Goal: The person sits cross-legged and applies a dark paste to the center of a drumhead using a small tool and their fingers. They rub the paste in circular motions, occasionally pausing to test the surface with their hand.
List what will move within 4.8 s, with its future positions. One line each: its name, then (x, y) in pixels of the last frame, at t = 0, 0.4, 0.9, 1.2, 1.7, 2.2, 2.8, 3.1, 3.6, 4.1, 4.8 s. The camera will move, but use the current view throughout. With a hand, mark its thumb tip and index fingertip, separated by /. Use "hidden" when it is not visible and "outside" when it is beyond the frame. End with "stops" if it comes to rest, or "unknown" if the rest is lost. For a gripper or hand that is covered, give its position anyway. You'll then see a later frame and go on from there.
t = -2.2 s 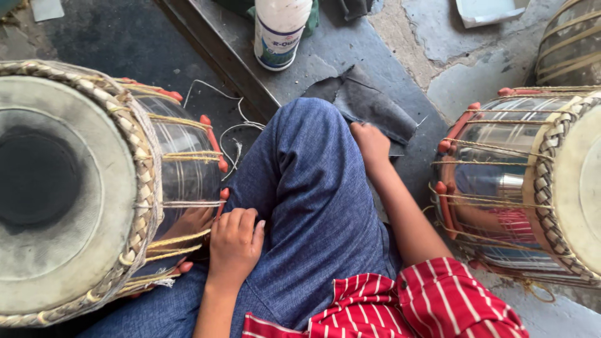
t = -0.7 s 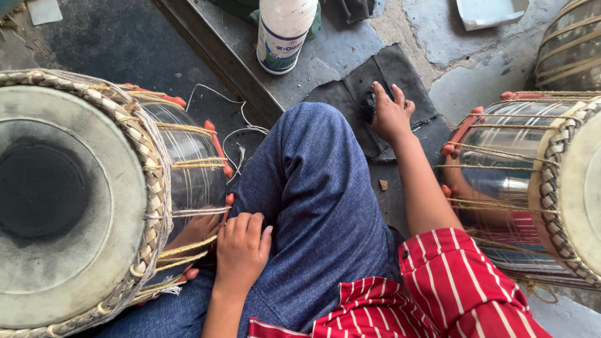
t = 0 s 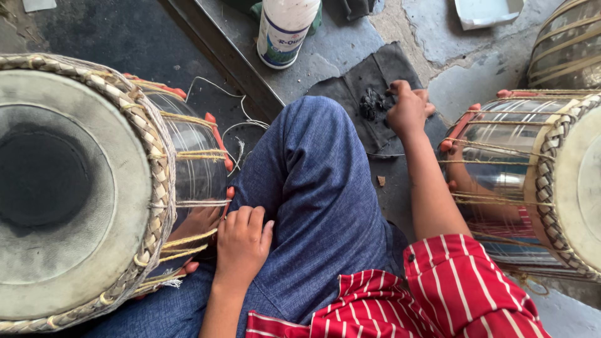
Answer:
dark grey cloth: (377, 99) (377, 99) (377, 99) (377, 99) (377, 99) (377, 99) (377, 99) (377, 99) (377, 99) (372, 105) (362, 107)
right hand: (400, 106)/(391, 84) (384, 130)/(380, 101) (389, 126)/(383, 97) (389, 131)/(382, 106) (393, 128)/(380, 105) (397, 110)/(395, 84) (394, 122)/(389, 96) (398, 120)/(393, 102) (400, 99)/(400, 87) (391, 71)/(412, 47) (378, 140)/(379, 117)

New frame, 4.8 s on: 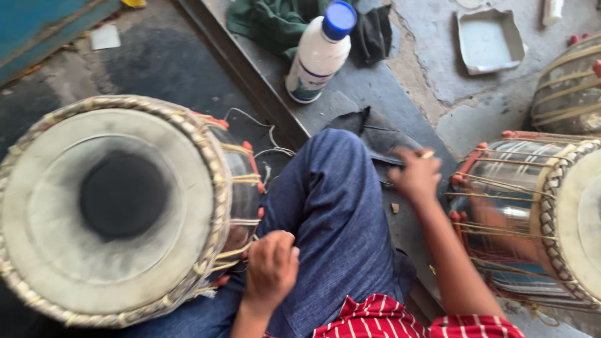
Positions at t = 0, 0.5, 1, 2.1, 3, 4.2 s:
tabla drum with a black center spot: (130, 208) (187, 180) (194, 179) (195, 181) (207, 177) (217, 175)
left hand: (294, 247)/(289, 232) (87, 174)/(17, 154) (74, 203)/(36, 194) (45, 202)/outside (93, 193)/(33, 197) (119, 168)/(46, 152)
right hand: (391, 170)/(393, 149) (248, 202)/(225, 173) (226, 132)/(218, 91) (213, 157)/(183, 106) (214, 147)/(171, 104) (212, 248)/(186, 187)

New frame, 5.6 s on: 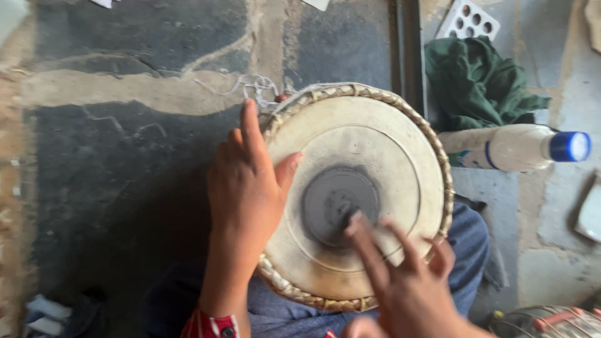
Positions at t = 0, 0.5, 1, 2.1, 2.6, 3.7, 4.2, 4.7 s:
left hand: (298, 157)/(246, 104) (302, 153)/(252, 101) (298, 153)/(251, 105) (295, 149)/(252, 98) (293, 149)/(256, 102) (292, 150)/(259, 108) stops
right hand: (329, 316)/(351, 221) (330, 303)/(347, 212) (327, 312)/(343, 219) (330, 332)/(347, 214) (328, 308)/(350, 206) (325, 310)/(349, 210) (322, 327)/(339, 221) (326, 297)/(350, 207)

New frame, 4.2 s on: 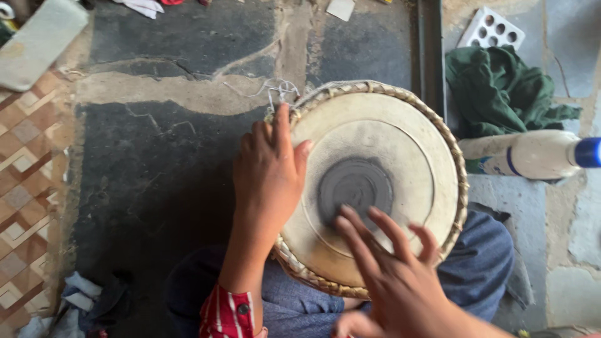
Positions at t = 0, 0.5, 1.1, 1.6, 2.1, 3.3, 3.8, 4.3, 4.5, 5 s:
left hand: (307, 143)/(280, 103) (307, 146)/(279, 106) (306, 146)/(280, 108) (309, 149)/(284, 115) stops
right hand: (332, 313)/(353, 212) (338, 286)/(364, 200) (328, 292)/(355, 205) (330, 292)/(363, 207) (328, 309)/(358, 214) (328, 301)/(353, 209) (341, 282)/(368, 201) (330, 304)/(360, 212) (326, 291)/(352, 207) (329, 282)/(361, 201)

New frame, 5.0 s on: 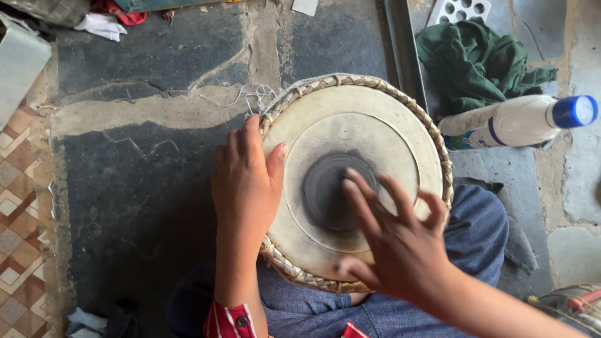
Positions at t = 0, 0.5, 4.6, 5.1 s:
tabla drum with a black center spot: (349, 183) (354, 181) (235, 160) (235, 160)
dark grey cloth: (516, 235) (516, 235) (492, 216) (494, 222)
right hand: (327, 276)/(348, 191) (336, 294)/(358, 202) (512, 207)/(533, 205) (491, 228)/(496, 221)

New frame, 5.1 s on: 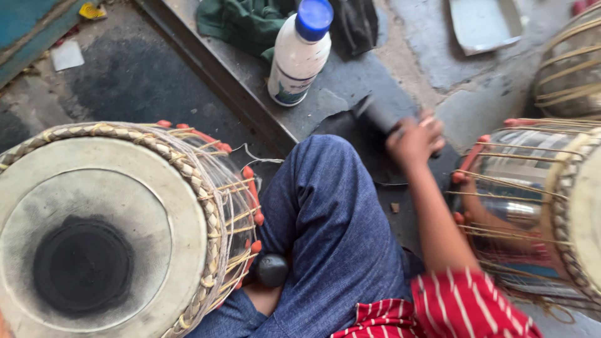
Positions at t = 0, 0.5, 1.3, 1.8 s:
dark grey cloth: (377, 136) (37, 218) stops
right hand: (396, 137)/(398, 128) (266, 203)/(256, 194) (194, 199)/(140, 146) (231, 296)/(189, 218)

